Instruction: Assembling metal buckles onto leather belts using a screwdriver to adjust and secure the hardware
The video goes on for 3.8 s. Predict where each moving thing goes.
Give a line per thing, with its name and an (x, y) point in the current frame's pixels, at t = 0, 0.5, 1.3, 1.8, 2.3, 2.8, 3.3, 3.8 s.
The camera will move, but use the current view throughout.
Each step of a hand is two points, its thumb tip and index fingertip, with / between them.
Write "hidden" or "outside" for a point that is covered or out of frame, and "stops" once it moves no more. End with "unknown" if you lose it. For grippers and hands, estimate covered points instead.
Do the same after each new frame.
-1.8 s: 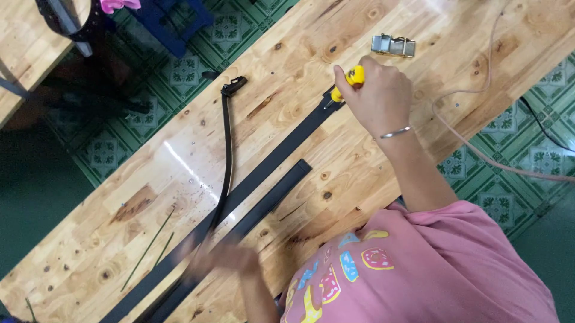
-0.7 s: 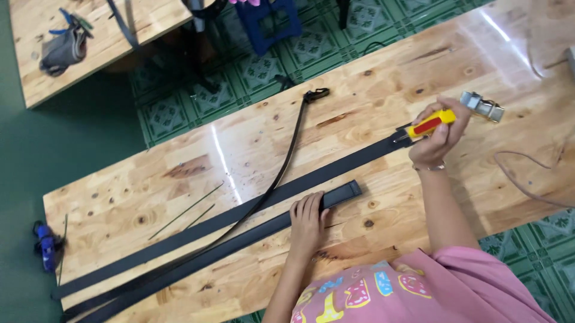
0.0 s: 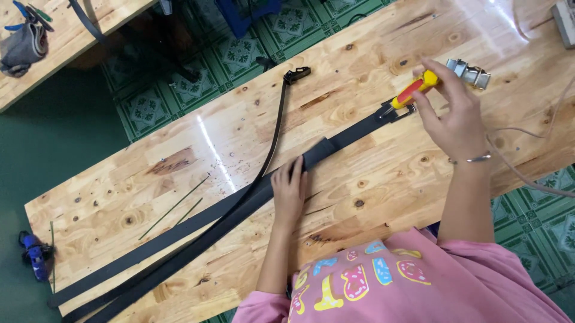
yellow and red screwdriver: (405, 96) (390, 97) (397, 101) (400, 97) (400, 90) (438, 81) (420, 95) (420, 99)
smooth black leather strap: (214, 233) (210, 235) (201, 245) (203, 244) (206, 242) (216, 233) stops
right hand: (417, 92)/(422, 64) (396, 98)/(392, 71) (406, 104)/(406, 60) (401, 89)/(410, 59) (393, 83)/(405, 55) (467, 84)/(468, 88) (418, 114)/(435, 103) (455, 94)/(459, 83)

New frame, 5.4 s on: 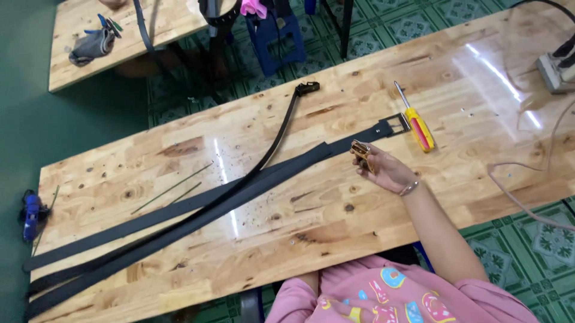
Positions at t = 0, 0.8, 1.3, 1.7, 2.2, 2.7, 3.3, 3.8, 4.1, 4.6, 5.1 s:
shiny metal clamp buckle: (362, 155) (352, 159) (359, 128) (354, 130) (347, 148) (351, 152) (357, 154) (354, 153) (352, 155) (354, 148) (354, 150)
right hand: (370, 157)/(358, 144) (352, 154)/(341, 150) (366, 118)/(349, 119) (358, 140)/(348, 123) (350, 159)/(337, 147) (352, 166)/(339, 152) (353, 170)/(341, 152) (351, 168)/(339, 149) (348, 169)/(335, 150) (351, 162)/(344, 142) (350, 161)/(342, 144)

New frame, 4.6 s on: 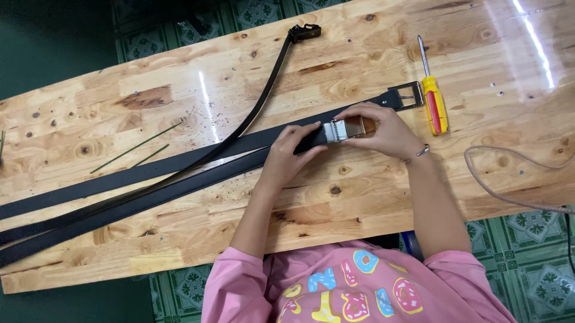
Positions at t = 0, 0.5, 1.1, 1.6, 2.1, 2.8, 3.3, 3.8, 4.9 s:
shiny metal clamp buckle: (349, 129) (348, 132) (344, 136) (345, 133) (348, 133) (341, 136) (341, 132) (339, 128) (329, 108)
smooth black leather strap: (164, 195) (165, 194) (166, 193) (168, 192) (174, 188) (169, 191) (161, 197) (167, 192) (163, 193)
left hand: (323, 147)/(318, 123) (324, 148)/(310, 132) (324, 150)/(312, 137) (328, 147)/(325, 131) (327, 144)/(332, 125) (326, 143)/(322, 126) (328, 137)/(326, 121) (324, 133)/(322, 117) (311, 126)/(296, 110)
right hand: (343, 145)/(338, 120) (341, 145)/(335, 122) (335, 150)/(329, 127) (335, 147)/(328, 124) (336, 147)/(331, 120) (323, 152)/(333, 108) (325, 144)/(333, 98) (328, 144)/(330, 112) (340, 116)/(339, 87)

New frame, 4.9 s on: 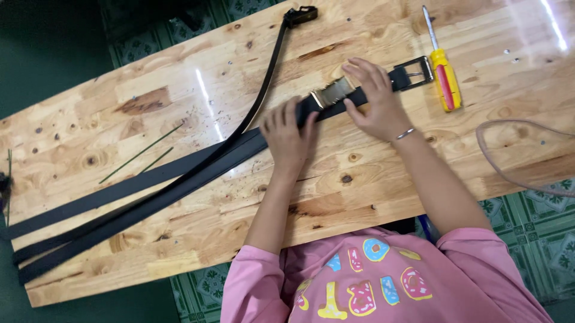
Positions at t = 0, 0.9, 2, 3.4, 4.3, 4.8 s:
shiny metal clamp buckle: (332, 92) (321, 81) stops
textured black belt with black buckle: (190, 173) (190, 173) (184, 169) (176, 169) (164, 182) (164, 172)
left hand: (314, 113)/(297, 98) (279, 116)/(247, 87) (251, 121)/(243, 109) (287, 75)/(272, 64) (253, 98)/(236, 95) (270, 90)/(261, 77)
right hand: (344, 100)/(342, 69) (341, 97)/(336, 94) (343, 99)/(336, 96) stops

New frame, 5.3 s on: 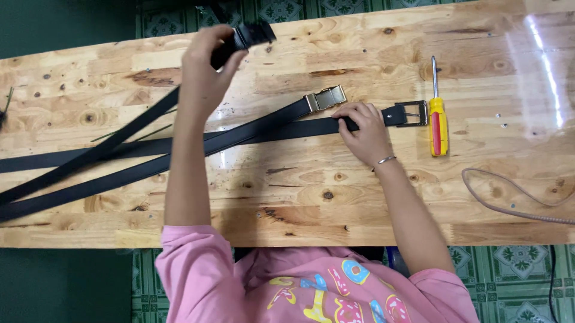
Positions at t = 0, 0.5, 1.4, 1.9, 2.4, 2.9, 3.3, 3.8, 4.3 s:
smooth black leather strap: (153, 168) (153, 168) (153, 168) (153, 168) (153, 168) (153, 168) (125, 175) (133, 170) (145, 165)
textured black belt with black buckle: (144, 120) (146, 130) (168, 132) (170, 132) (163, 134) (144, 138) (148, 137) (144, 150) (149, 148)
left hand: (244, 51)/(234, 32) (288, 20)/(277, 8) (293, 93)/(294, 76) (288, 103)/(290, 89) (254, 110)/(258, 98) (189, 140)/(187, 118) (192, 169)/(167, 124) (188, 164)/(169, 134) (126, 185)/(98, 162)

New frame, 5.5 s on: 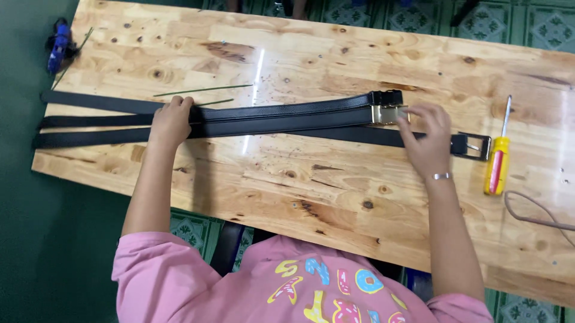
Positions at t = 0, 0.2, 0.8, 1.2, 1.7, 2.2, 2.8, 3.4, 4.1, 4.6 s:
shiny metal clamp buckle: (389, 115) (380, 114) (376, 118) hidden hidden hidden hidden hidden hidden hidden
smooth black leather strap: (205, 130) (209, 130) (205, 131) (203, 136) (199, 137) (190, 135) (191, 138) (170, 111) (159, 107) (149, 103)
textured black belt with black buckle: (214, 115) (219, 113) (219, 113) (219, 128) (212, 130) (202, 130) (203, 131) (178, 103) (167, 97) (157, 92)
left hand: (185, 125)/(189, 105) (186, 121)/(193, 106) (175, 126)/(179, 109) (179, 140)/(183, 123) (172, 140)/(175, 126) (136, 138)/(135, 121) (129, 141)/(121, 127) (65, 108)/(59, 95) unknown
right hand: (397, 118)/(403, 112) (378, 105)/(379, 91) (363, 104)/(365, 91) (368, 120)/(366, 104) (365, 123)/(364, 107) (369, 122)/(369, 103) (355, 126)/(363, 109) (366, 121)/(379, 106) (391, 120)/(402, 102) (389, 120)/(398, 104)

